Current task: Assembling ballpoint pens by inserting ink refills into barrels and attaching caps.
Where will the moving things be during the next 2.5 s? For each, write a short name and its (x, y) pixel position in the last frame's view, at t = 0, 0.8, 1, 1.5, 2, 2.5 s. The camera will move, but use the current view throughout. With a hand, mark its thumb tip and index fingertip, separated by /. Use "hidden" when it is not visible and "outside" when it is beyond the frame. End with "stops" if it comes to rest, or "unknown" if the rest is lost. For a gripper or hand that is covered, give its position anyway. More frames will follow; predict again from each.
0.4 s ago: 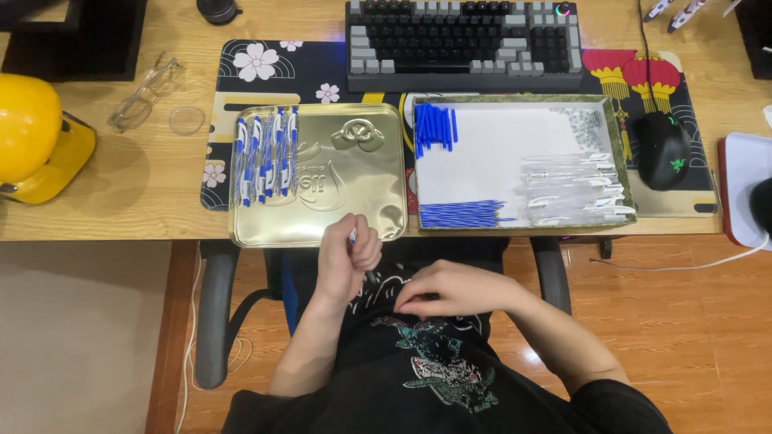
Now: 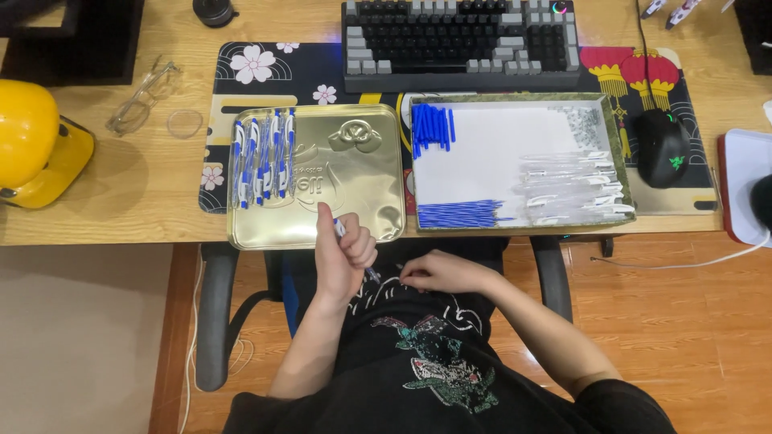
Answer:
blue and white ballpoint pen: (356, 250) (353, 247) (352, 247) (351, 248) (350, 246) (364, 236)
left hand: (324, 205)/(342, 246) (351, 208)/(339, 248) (324, 204)/(336, 245) (339, 205)/(334, 244) (356, 210)/(343, 237) (347, 205)/(375, 210)

